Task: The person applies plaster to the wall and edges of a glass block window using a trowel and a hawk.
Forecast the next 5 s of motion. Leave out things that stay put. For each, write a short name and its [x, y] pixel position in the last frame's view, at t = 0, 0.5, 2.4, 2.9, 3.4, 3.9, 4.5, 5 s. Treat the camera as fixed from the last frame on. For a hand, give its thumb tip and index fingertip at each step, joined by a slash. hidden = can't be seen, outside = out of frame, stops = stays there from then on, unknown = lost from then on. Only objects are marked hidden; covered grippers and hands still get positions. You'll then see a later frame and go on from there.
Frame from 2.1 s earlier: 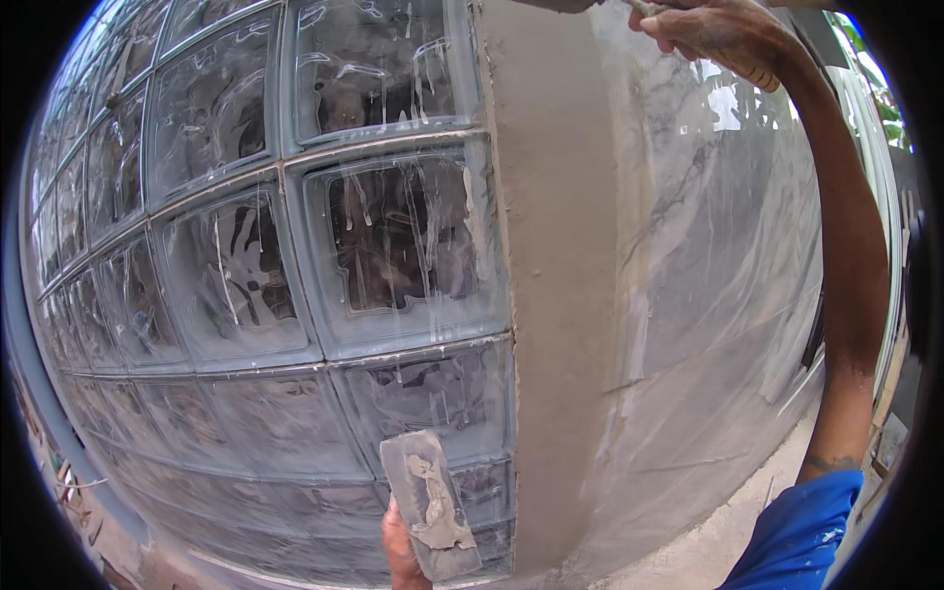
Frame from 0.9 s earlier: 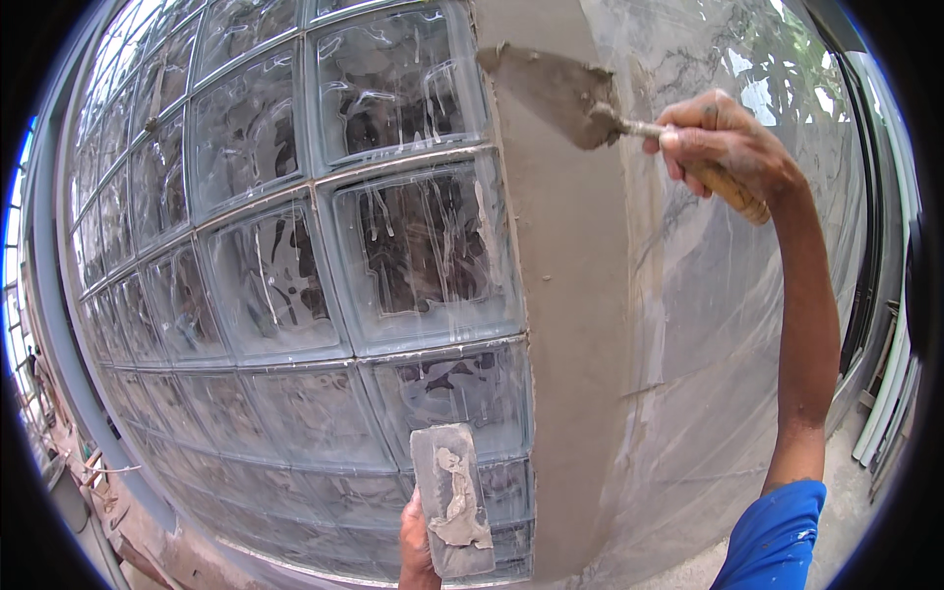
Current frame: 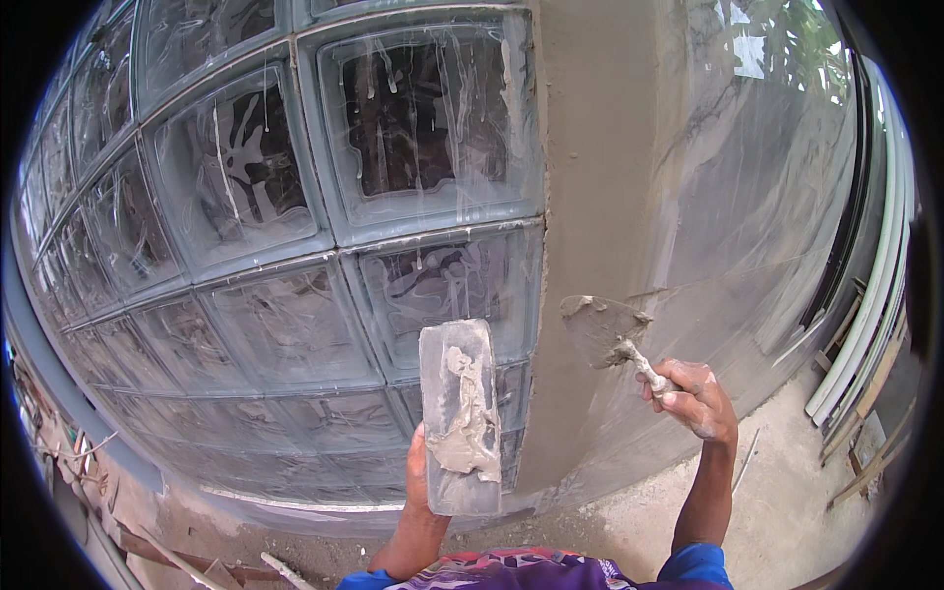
pointed trowel with wooden handle: [617, 338] [566, 437] [590, 289] [583, 250] [575, 300] [623, 254] [676, 208] [666, 170]
rectangular plaster hawk: [460, 417] [463, 431] [448, 438] [455, 446] [461, 445] [470, 439] [490, 430] [502, 423]
left hand: [417, 429]/[458, 403] [418, 434]/[463, 416] [427, 437]/[447, 396] [428, 442]/[453, 403] [437, 436]/[465, 401] [442, 432]/[473, 401] [464, 430]/[486, 397] [476, 425]/[488, 387]
right hand: [652, 403]/[645, 387] [570, 462]/[578, 447] [542, 361]/[547, 368] [541, 313]/[547, 328] [537, 363]/[540, 377] [652, 317]/[655, 333] [706, 277]/[711, 276] [737, 150]/[706, 120]

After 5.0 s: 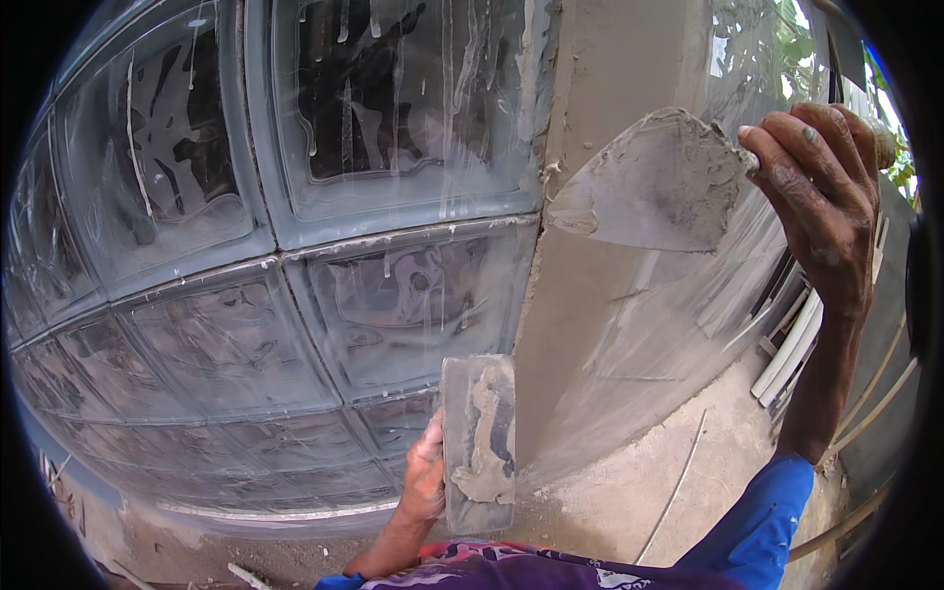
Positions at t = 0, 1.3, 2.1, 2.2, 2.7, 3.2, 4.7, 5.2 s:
pointed trowel with wooden handle: [693, 180] outside [662, 74] [675, 63] [686, 111] [701, 109] [665, 226] [657, 272]
left hand: [454, 450]/[458, 401] [469, 452]/[469, 406] [457, 452]/[458, 410] [457, 450]/[458, 408] [458, 449]/[459, 405] [469, 447]/[472, 404] [457, 452]/[475, 409] [458, 452]/[476, 415]
right hand: [768, 173]/[753, 139] [776, 7]/outside [720, 136]/[730, 130] [734, 131]/[738, 129] [750, 149]/[757, 166] [723, 126]/[730, 96] [632, 306]/[619, 309] [619, 332]/[616, 348]

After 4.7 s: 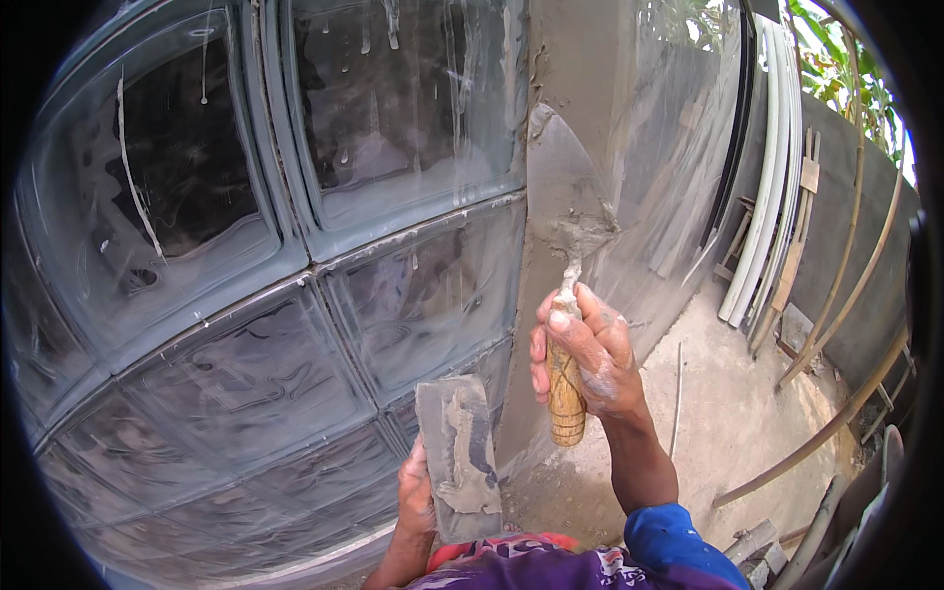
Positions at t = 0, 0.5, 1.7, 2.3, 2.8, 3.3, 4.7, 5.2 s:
pointed trowel with wooden handle: [572, 230] [577, 266] [593, 173] [582, 264] [595, 100] [587, 222] [602, 62] [570, 348]
rectangular plaster hawk: [459, 457] [460, 457] [460, 460] [463, 461] [465, 459] [468, 459] [507, 426] [516, 414]
left hand: [437, 467]/[442, 423] [439, 465]/[446, 427] [438, 468]/[448, 429] [440, 466]/[451, 428] [444, 467]/[455, 428] [446, 467]/[456, 427] [494, 437]/[482, 406] [501, 424]/[496, 395]
right hand: [553, 313]/[543, 314] [552, 330]/[553, 343] [561, 235]/[561, 259] [555, 330]/[555, 346] [572, 141]/[567, 175] [555, 284]/[559, 307] [648, 116]/[665, 125] [632, 339]/[621, 351]

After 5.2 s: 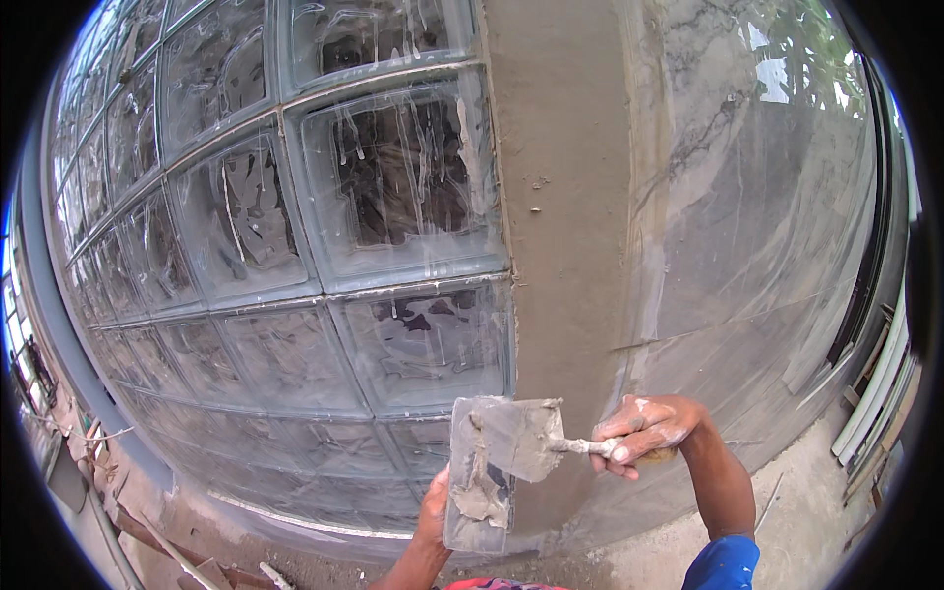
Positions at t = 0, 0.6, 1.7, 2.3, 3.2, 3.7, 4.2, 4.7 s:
pointed trowel with wooden handle: [537, 440] [596, 407] [550, 488] [617, 397] [667, 336] [635, 213] [640, 154] [633, 43]
rectangular plaster hawk: [479, 478] [466, 469] [433, 457] [457, 476] [448, 472] [462, 477] stops
left hand: [454, 476]/[477, 453] [428, 481]/[460, 459] [431, 482]/[398, 451] [434, 493]/[453, 460] [415, 477]/[446, 456] [430, 478]/[465, 461] [455, 492]/[463, 460] [451, 490]/[463, 459]
right hand: [609, 461]/[604, 468] [600, 485]/[604, 464] [591, 546]/[602, 520] [609, 472]/[624, 448] [659, 426]/[674, 392] [710, 167]/[660, 151] [702, 91]/[651, 74] [752, 121]/[718, 69]

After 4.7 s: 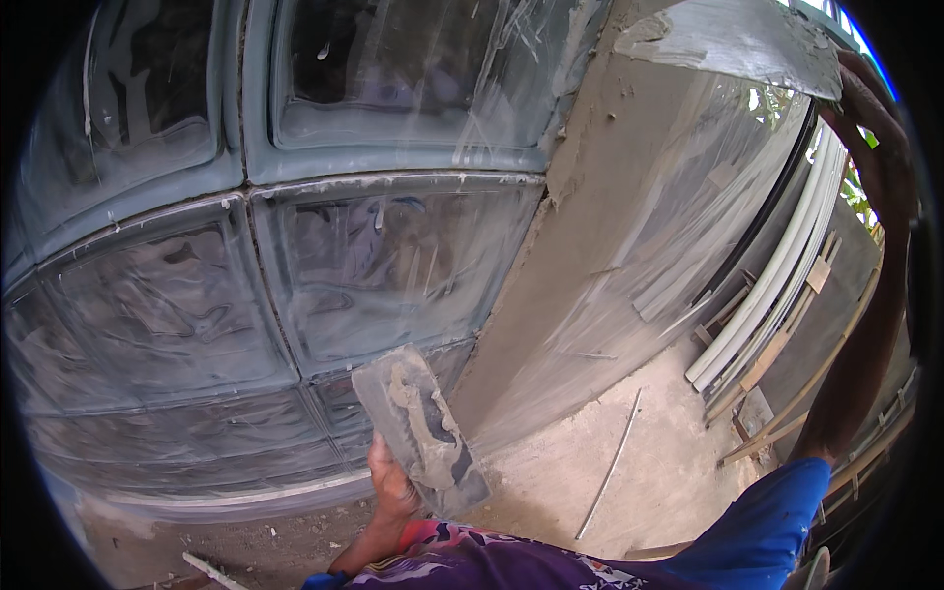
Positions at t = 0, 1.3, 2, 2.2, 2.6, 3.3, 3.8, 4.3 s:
pointed trowel with wooden handle: [760, 44] [633, 167] [582, 229] [645, 255] [558, 464] [573, 372] [589, 277] [660, 241]
rectangular plaster hawk: [420, 432] [406, 429] [410, 433] [412, 432] [434, 420] [442, 445] [441, 429] [446, 427]
left hand: [411, 449]/[408, 406] [399, 448]/[389, 404] [394, 446]/[391, 406] [396, 444]/[397, 407] [413, 430]/[400, 380] [418, 451]/[412, 394] [423, 437]/[423, 390] [427, 432]/[426, 387]
right hand: [821, 158]/[818, 116] [676, 250]/[688, 218] [642, 286]/[643, 267] [674, 322]/[677, 303] [593, 507]/[605, 466] [591, 425]/[618, 403] [590, 356]/[610, 333] [653, 320]/[662, 303]

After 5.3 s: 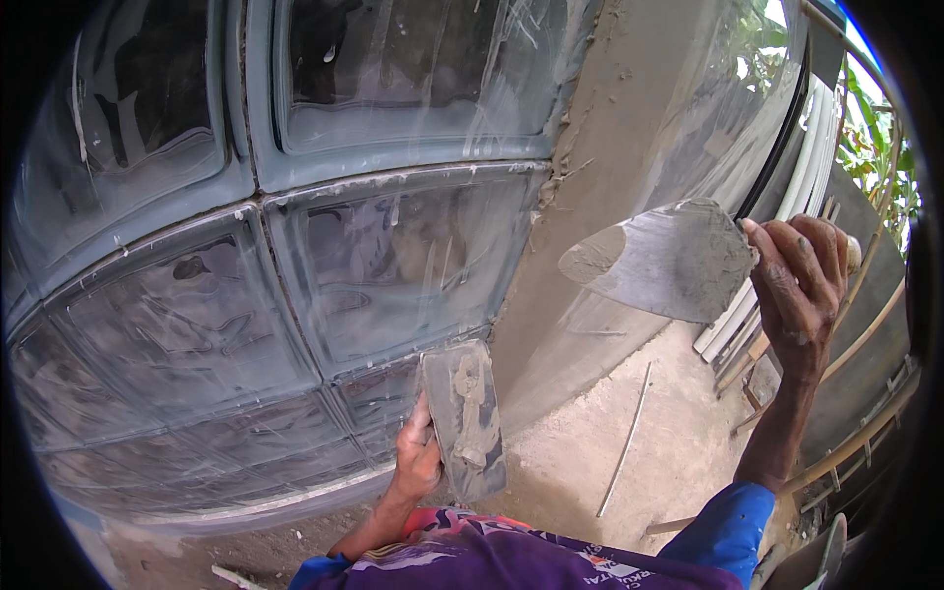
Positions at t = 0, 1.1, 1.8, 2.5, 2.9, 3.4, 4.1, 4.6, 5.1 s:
pointed trowel with wooden handle: [696, 261] [680, 79] [602, 173] [624, 159] [616, 147] [668, 48] [601, 220] [663, 136] [559, 261]
rectangular plaster hawk: [463, 420] [470, 421] [465, 423] [465, 423] [464, 423] [462, 423] [450, 420] [450, 421] [437, 426]
left hand: [445, 428]/[437, 384] [453, 428]/[440, 386] [448, 433]/[434, 391] [447, 431]/[433, 391] [446, 431]/[432, 389] [445, 430]/[432, 391] [440, 431]/[420, 390] [433, 427]/[424, 392] [426, 436]/[413, 397]
right hand: [748, 265]/[750, 227] [762, 82]/[739, 50] [676, 142]/[657, 120] [696, 131]/[677, 106] [682, 117]/[665, 97] [741, 44]/[727, 14] [642, 270]/[651, 245] [697, 211]/[709, 190] [599, 313]/[603, 291]

